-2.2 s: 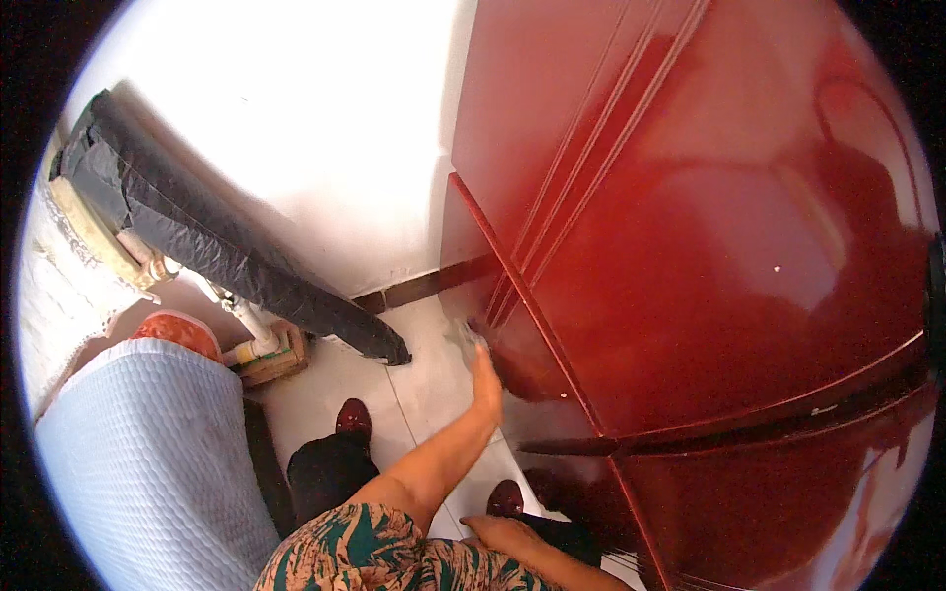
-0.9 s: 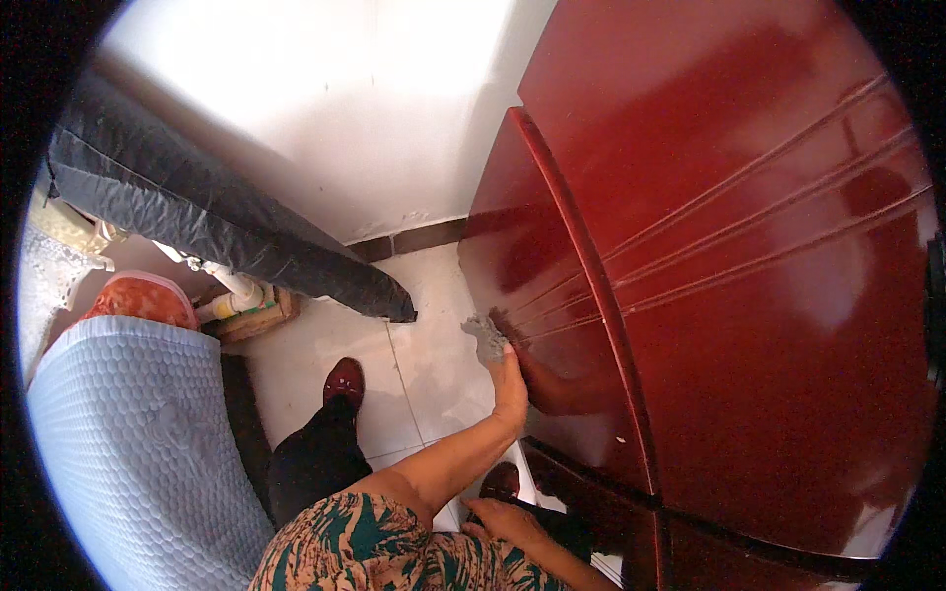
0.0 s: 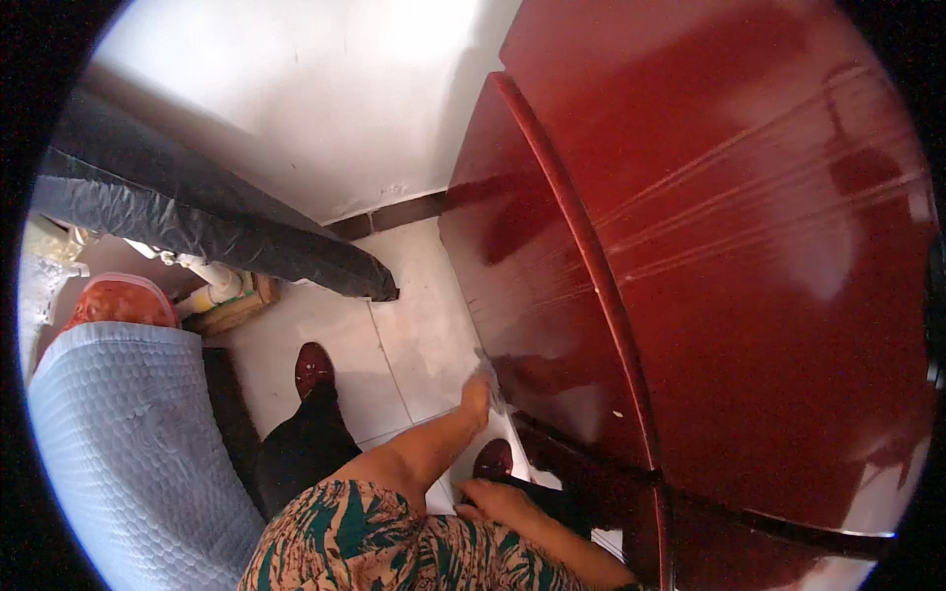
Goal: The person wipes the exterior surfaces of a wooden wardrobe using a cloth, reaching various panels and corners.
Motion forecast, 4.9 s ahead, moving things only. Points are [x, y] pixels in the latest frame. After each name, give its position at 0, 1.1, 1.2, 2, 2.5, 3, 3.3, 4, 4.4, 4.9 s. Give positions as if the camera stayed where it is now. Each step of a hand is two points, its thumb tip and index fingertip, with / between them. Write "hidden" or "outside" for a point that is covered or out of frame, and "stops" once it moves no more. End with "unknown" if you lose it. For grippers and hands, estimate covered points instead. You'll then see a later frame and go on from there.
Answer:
gray cleaning cloth: [488, 378] [486, 336] [503, 356] [539, 365] [627, 406] [735, 427] [571, 91] [693, 325] [549, 54] [899, 365]
left hand: [489, 370]/[499, 369] [467, 330]/[476, 322] [491, 349]/[492, 337] [528, 386]/[527, 336] [593, 421]/[633, 405] [692, 450]/[764, 429] [576, 121]/[537, 53] [669, 360]/[696, 275] [556, 77]/[509, 22] [844, 434]/[923, 335]
right hand: [455, 509]/[453, 483] [442, 490]/[446, 467] [444, 487]/[446, 467] [440, 478]/[444, 459] [438, 474]/[448, 458] [437, 483]/[446, 467] [433, 484]/[437, 465] [440, 491]/[440, 467] [437, 483]/[438, 460] [442, 477]/[448, 459]

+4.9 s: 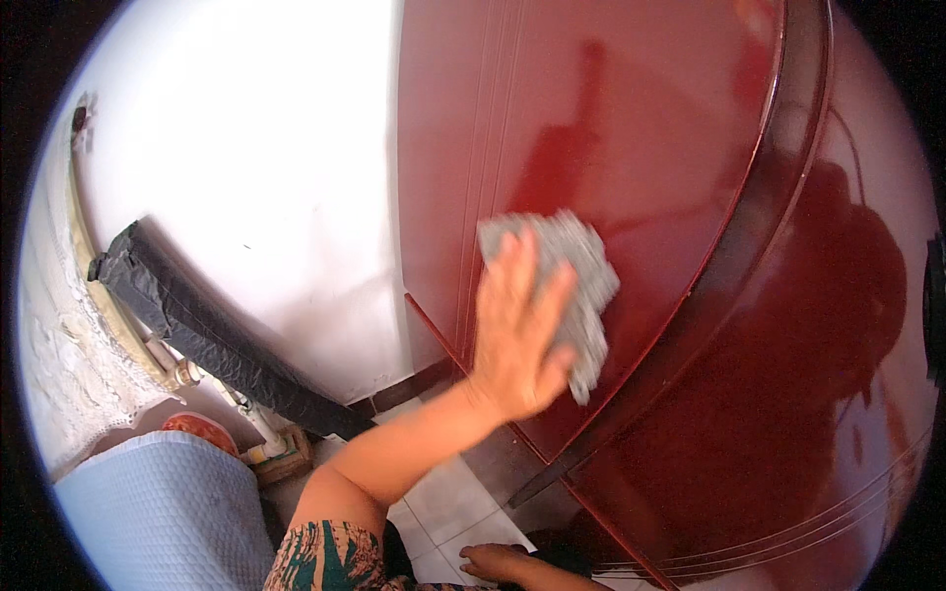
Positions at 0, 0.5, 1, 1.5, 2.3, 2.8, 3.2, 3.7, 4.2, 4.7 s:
gray cleaning cloth: [562, 288] [425, 290] [516, 179] [418, 234] [490, 33] [409, 243] [527, 407] [478, 341] [463, 408] [471, 400]
left hand: [576, 346]/[563, 261] [429, 303]/[408, 282] [521, 227]/[499, 149] [419, 251]/[399, 229] [498, 46]/[455, 7] [411, 256]/[393, 235] [553, 444]/[519, 392] [502, 366]/[470, 327] [463, 418]/[450, 401] [490, 419]/[463, 390]

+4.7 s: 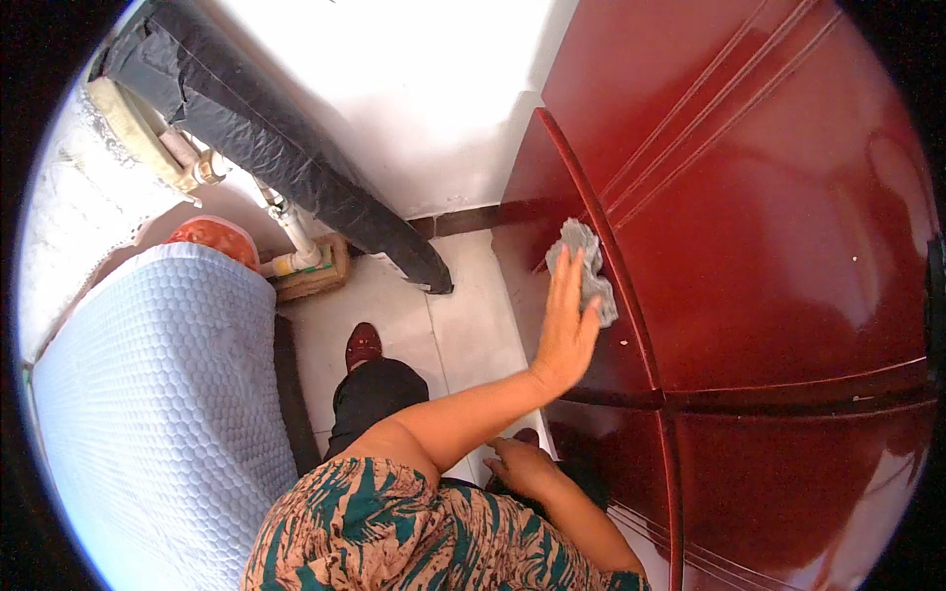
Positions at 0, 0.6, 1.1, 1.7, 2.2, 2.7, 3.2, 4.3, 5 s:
gray cleaning cloth: [584, 269] [617, 347] [613, 323] [544, 170] [534, 263] [518, 216] [533, 350] [516, 316] [527, 318]
left hand: [596, 301]/[579, 253] [629, 396]/[621, 337] [631, 366]/[603, 308] [562, 184]/[527, 164] [548, 266]/[529, 262] [527, 212]/[508, 210] [542, 344]/[549, 351] [515, 317]/[525, 323] [524, 312]/[532, 318]
right hand: [488, 463]/[488, 439] [489, 452]/[491, 430] [484, 454]/[488, 430] [483, 473]/[485, 456] [493, 476]/[493, 457] [493, 475]/[494, 464] [491, 481]/[494, 465] [487, 481]/[490, 466] [494, 457]/[498, 443]

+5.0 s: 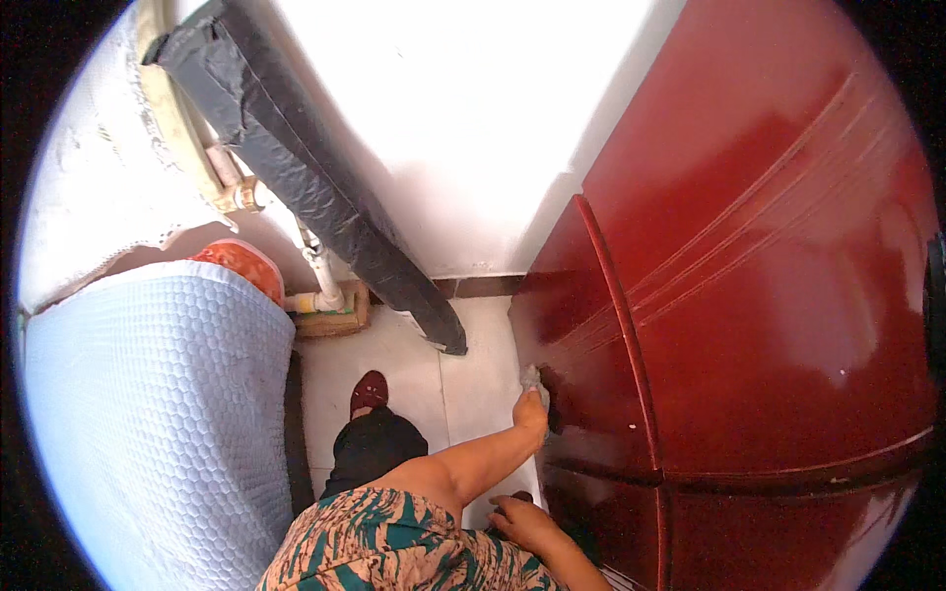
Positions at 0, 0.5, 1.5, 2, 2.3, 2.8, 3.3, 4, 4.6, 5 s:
gray cleaning cloth: [534, 387] [589, 398] [611, 439] [611, 443] [611, 443] [601, 436] [597, 454] [602, 401] [563, 408] [587, 377]
left hand: [532, 382]/[538, 387] [595, 412]/[585, 398] [619, 441]/[600, 424] [608, 435]/[602, 428] [614, 430]/[606, 428] [616, 442]/[598, 428] [606, 426]/[598, 426] [571, 382]/[581, 388] [542, 350]/[548, 345] [550, 354]/[556, 350]
right hand: [489, 516]/[493, 503] [481, 508]/[488, 495] [567, 451]/[577, 427] [572, 481]/[594, 453] [597, 482]/[626, 457] [579, 469]/[598, 458] [511, 504]/[532, 476] [582, 439]/[614, 403] [545, 429]/[573, 387] [563, 418]/[607, 372]

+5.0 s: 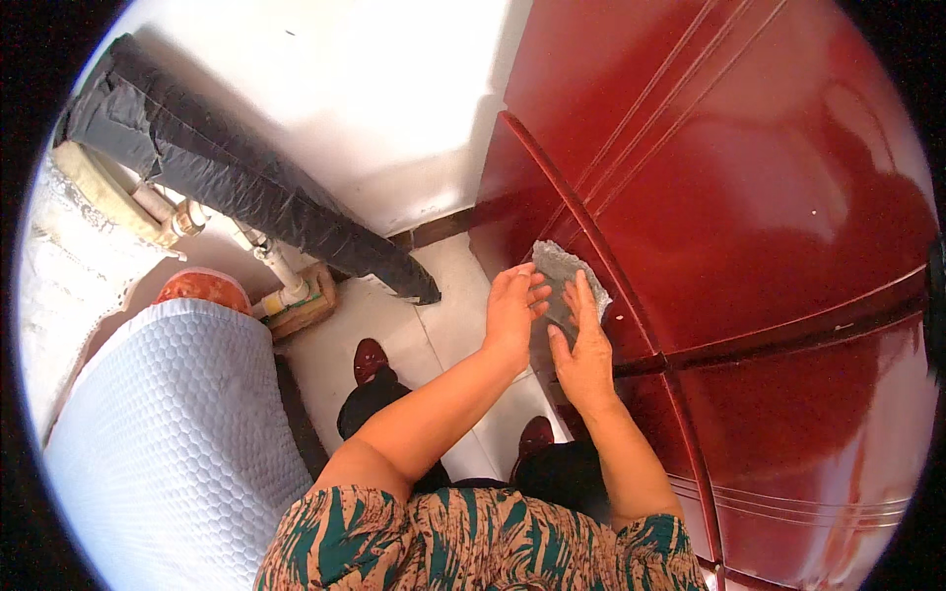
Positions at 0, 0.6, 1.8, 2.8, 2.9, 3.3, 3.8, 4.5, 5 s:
gray cleaning cloth: [566, 285] [580, 306] hidden [546, 364] [543, 357] [513, 278] [524, 303] [526, 333] [540, 264]
left hand: [523, 273]/[528, 268] [553, 291]/[561, 293] [570, 300]/[559, 285] [631, 395]/[648, 362] [629, 391]/[647, 358] [623, 370]/[638, 334] [630, 374]/[650, 343] [627, 377]/[647, 350] [603, 352]/[623, 326]
right hand: [554, 332]/[584, 275] [557, 351]/[565, 304] [521, 369]/[529, 342] [526, 388]/[536, 356] [521, 380]/[531, 348] [492, 313]/[508, 273] [501, 337]/[514, 299] [514, 358]/[523, 330] [524, 302]/[537, 259]

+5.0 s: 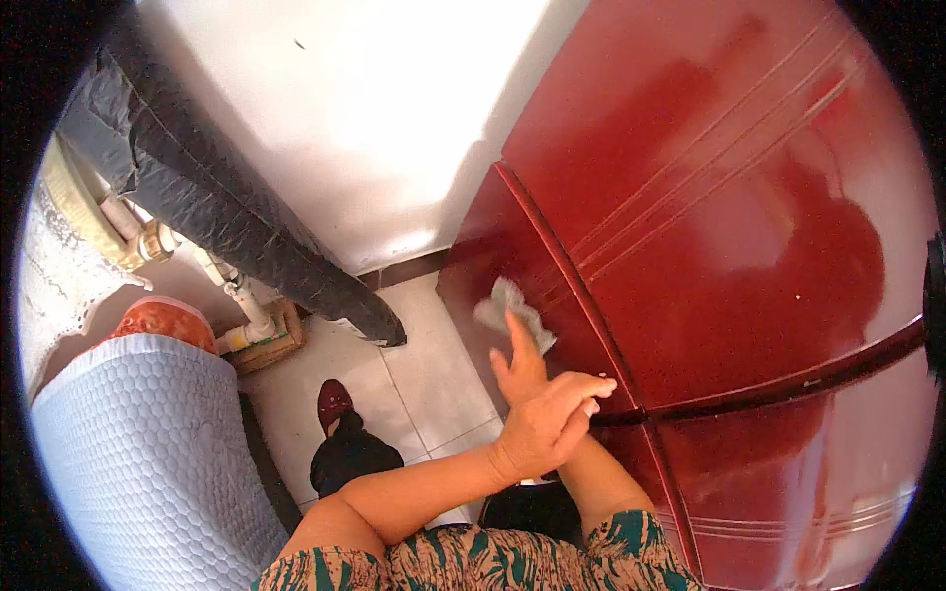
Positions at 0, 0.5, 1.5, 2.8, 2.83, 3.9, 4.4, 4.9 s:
gray cleaning cloth: [513, 315] [667, 291] [816, 316] [716, 148] [723, 163] [585, 455] [583, 477] [721, 481]
left hand: [585, 407]/[605, 383] [525, 337]/[530, 309] [524, 346]/[529, 323] [523, 343]/[524, 319] [524, 340]/[524, 318] [573, 461]/[588, 434] [556, 475]/[576, 460] [568, 445]/[580, 433]
right hand: [496, 352]/[510, 310] [628, 356]/[679, 294] [749, 359]/[830, 328] [644, 190]/[705, 138] [652, 206]/[714, 156] [591, 478]/[603, 465] [590, 493]/[633, 450] [712, 496]/[756, 489]

